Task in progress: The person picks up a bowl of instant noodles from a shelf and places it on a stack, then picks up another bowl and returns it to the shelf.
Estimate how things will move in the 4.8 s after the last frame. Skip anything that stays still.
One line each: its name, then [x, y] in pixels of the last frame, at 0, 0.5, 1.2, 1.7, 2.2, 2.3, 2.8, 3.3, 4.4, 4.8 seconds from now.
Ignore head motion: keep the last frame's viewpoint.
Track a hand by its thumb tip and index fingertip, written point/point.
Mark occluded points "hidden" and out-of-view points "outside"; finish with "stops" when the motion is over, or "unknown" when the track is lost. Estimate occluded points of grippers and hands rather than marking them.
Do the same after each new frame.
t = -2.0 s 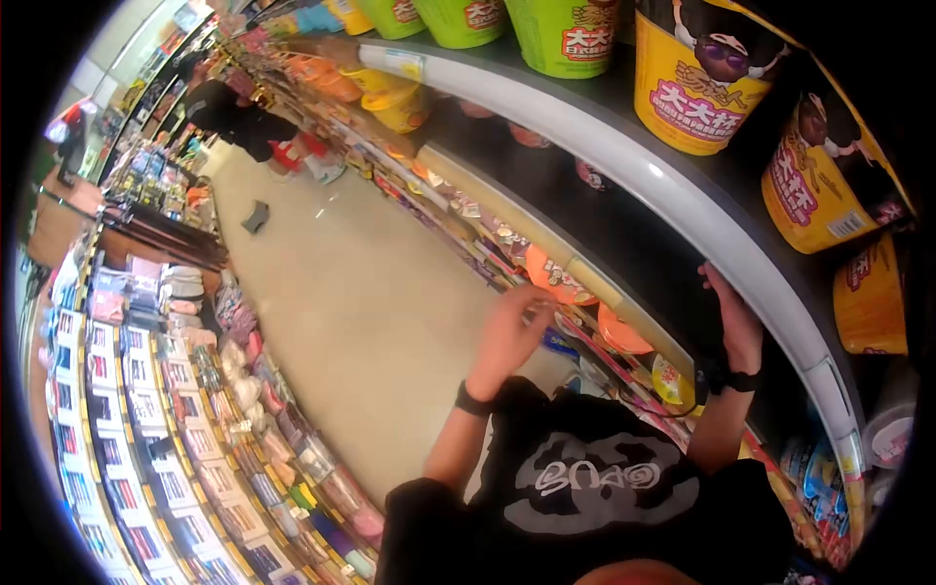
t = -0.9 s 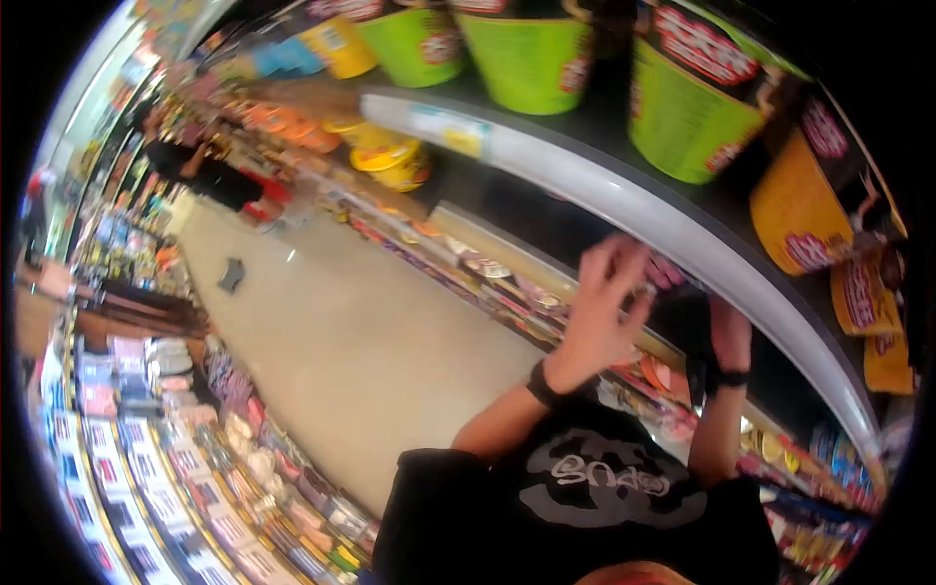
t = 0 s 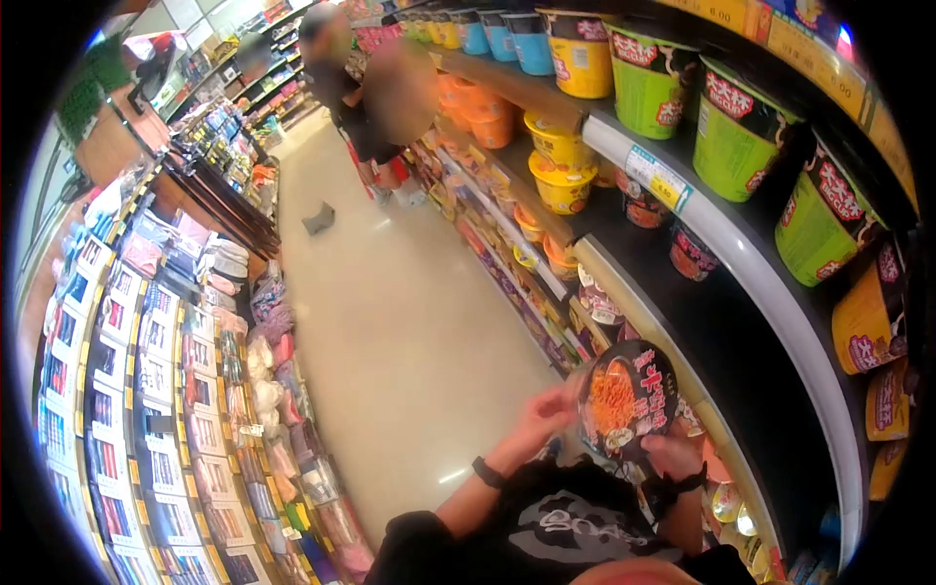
black instant noodle bowl: [629, 401] [581, 422] [635, 472] [649, 543] outside outside outside outside hidden hidden
left hand: [570, 417]/[577, 395] [545, 439]/[554, 411] [619, 435]/[633, 437] [654, 490]/[660, 495] outside outside outside outside outside unknown
right hand: [642, 443]/[636, 399] [608, 442]/[597, 385] [640, 500]/[681, 473] [664, 581]/[692, 552] outside outside outside outside unknown

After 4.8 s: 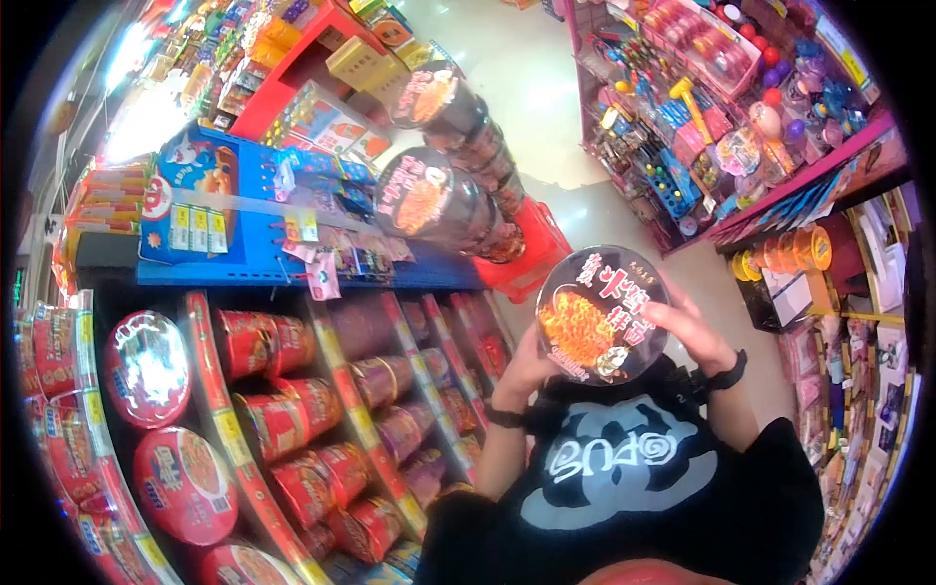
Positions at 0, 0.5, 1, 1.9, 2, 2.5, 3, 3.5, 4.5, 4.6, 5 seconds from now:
black instant noodle bowl: [603, 314] [480, 252] [374, 195] [390, 185] [400, 194] [380, 182] [381, 182] [381, 182] [381, 182] [381, 182] hidden
left hand: [574, 361]/[562, 309] [471, 323]/[447, 258] [404, 252]/[345, 205] [427, 231]/[387, 207] [435, 240]/[399, 215] [424, 227]/[339, 225] [387, 263]/[323, 306] [455, 396]/[412, 454] [629, 457]/[607, 466] [634, 469]/[614, 481] [630, 480]/[620, 488]
right hand: [645, 313]/[628, 272] [505, 231]/[492, 212] [382, 156]/[393, 153] [427, 115]/[423, 119] [434, 117]/[425, 121] [449, 104]/[437, 104] [462, 58]/[445, 55] [471, 215]/[451, 245] [586, 511]/[546, 545] [598, 525]/[563, 556] [576, 555]/[557, 580]

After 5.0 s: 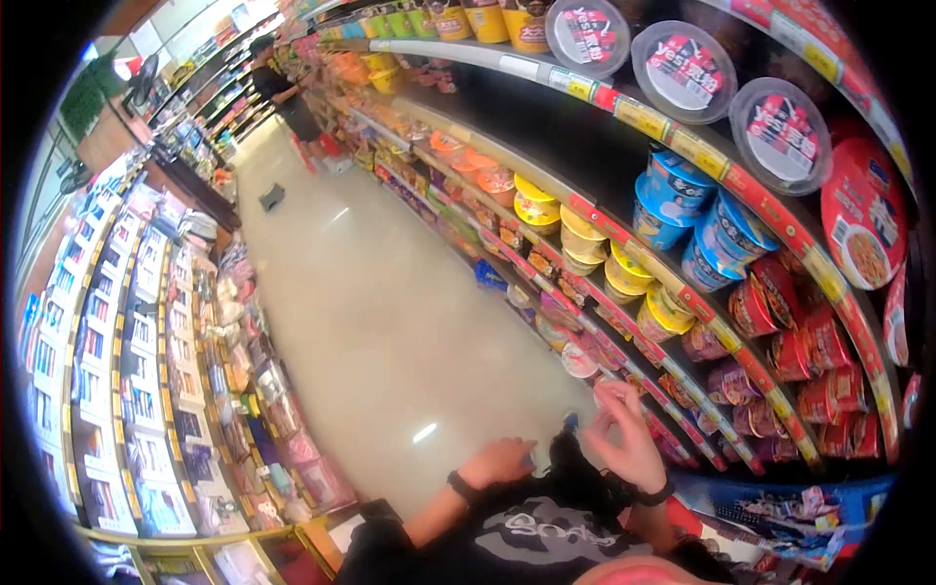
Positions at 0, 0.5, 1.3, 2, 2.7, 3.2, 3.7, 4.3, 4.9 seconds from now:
black instant noodle bowl: [443, 80] [443, 80] [443, 80] [443, 80] [443, 80] [443, 80] [440, 84] [440, 84] [456, 103]
left hand: [533, 466]/[532, 442] [579, 382]/[574, 357] [466, 318]/[458, 302] [411, 284]/[409, 271] [414, 174]/[415, 166] [402, 130]/[404, 124] [414, 74]/[415, 63] [425, 68]/[421, 56] [424, 103]/[450, 84]
right hand: [590, 435]/[595, 392] [621, 340]/[617, 303] [508, 245]/[502, 222] [437, 197]/[430, 180] [443, 110]/[444, 100] [443, 90]/[449, 83] [485, 83]/[480, 80] [465, 95]/[478, 86] [429, 110]/[476, 94]

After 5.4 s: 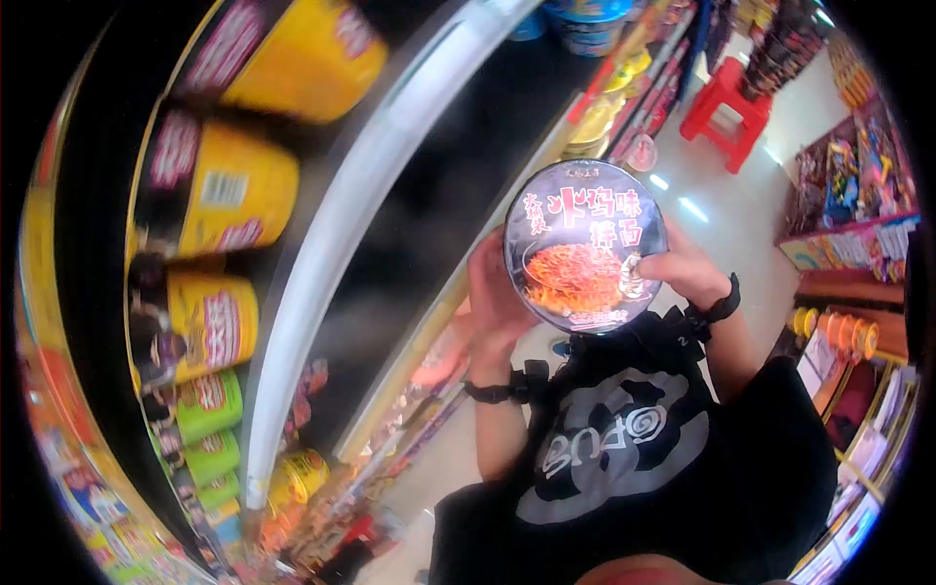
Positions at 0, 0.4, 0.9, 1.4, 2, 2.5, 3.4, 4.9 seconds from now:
black instant noodle bowl: [585, 246] [633, 240] [717, 250] [765, 228] [793, 155] [855, 149] hidden hidden
left hand: [546, 318]/[493, 228] [572, 256]/[589, 233] [647, 204]/[674, 213] [706, 187]/[728, 194] [748, 126]/[758, 136] [820, 121]/[824, 130] [814, 36]/[819, 45] unknown
right hand: [636, 270]/[611, 193] [675, 270]/[669, 195] [758, 296]/[770, 225] [791, 271]/[816, 216] [828, 179]/[827, 149] [888, 172]/[879, 151] unknown

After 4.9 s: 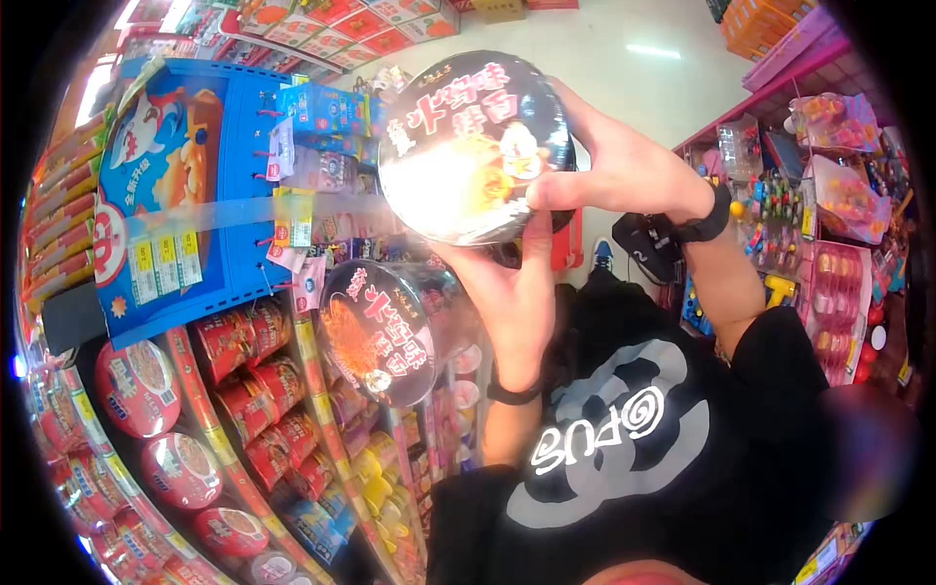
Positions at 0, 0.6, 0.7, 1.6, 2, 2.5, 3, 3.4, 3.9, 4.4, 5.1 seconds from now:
black instant noodle bowl: [380, 332] [380, 332] [380, 332] [380, 332] [380, 332] [380, 332] [380, 332] [380, 332] [380, 332] [374, 328] [353, 356]
black instant noodle bowl: [475, 149] [459, 158] [460, 157] [466, 118] stops
left hand: [550, 208]/[446, 184] [553, 215]/[419, 215] [551, 217]/[413, 220] [578, 350]/[495, 300] [517, 430]/[498, 395] [495, 473]/[478, 454] [496, 488]/[480, 474] [495, 480]/[480, 466] [444, 451]/[427, 432] [385, 381]/[316, 337] [360, 414]/[315, 350]
right hand: [534, 202]/[505, 82] [559, 217]/[529, 63] [557, 217]/[528, 61] [586, 378]/[636, 252] [519, 493]/[494, 479] [471, 511]/[442, 507] [418, 535]/[395, 530] [394, 518]/[376, 515] [395, 421]/[356, 407] [426, 401]/[417, 277] [395, 410]/[368, 314]

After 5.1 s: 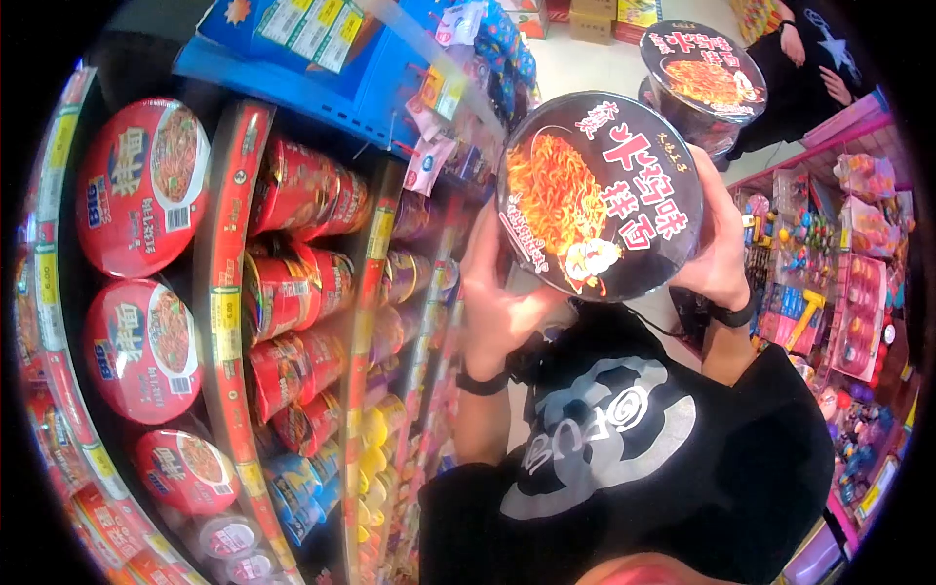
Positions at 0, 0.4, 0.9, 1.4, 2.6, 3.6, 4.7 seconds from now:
black instant noodle bowl: [601, 197] [506, 298] [409, 463] [392, 516] [366, 495] [351, 527] [326, 489]
left hand: [578, 278]/[514, 192] [461, 357]/[415, 334] [400, 507]/[393, 503] [404, 547]/[398, 549] [388, 524]/[375, 522] [382, 538]/[351, 539] [352, 501]/[327, 491]
right hand: [644, 269]/[665, 149] [562, 371]/[563, 225] [459, 497]/[404, 438] [424, 530]/[372, 498] [395, 500]/[346, 462] [380, 537]/[348, 511] [348, 498]/[328, 488]

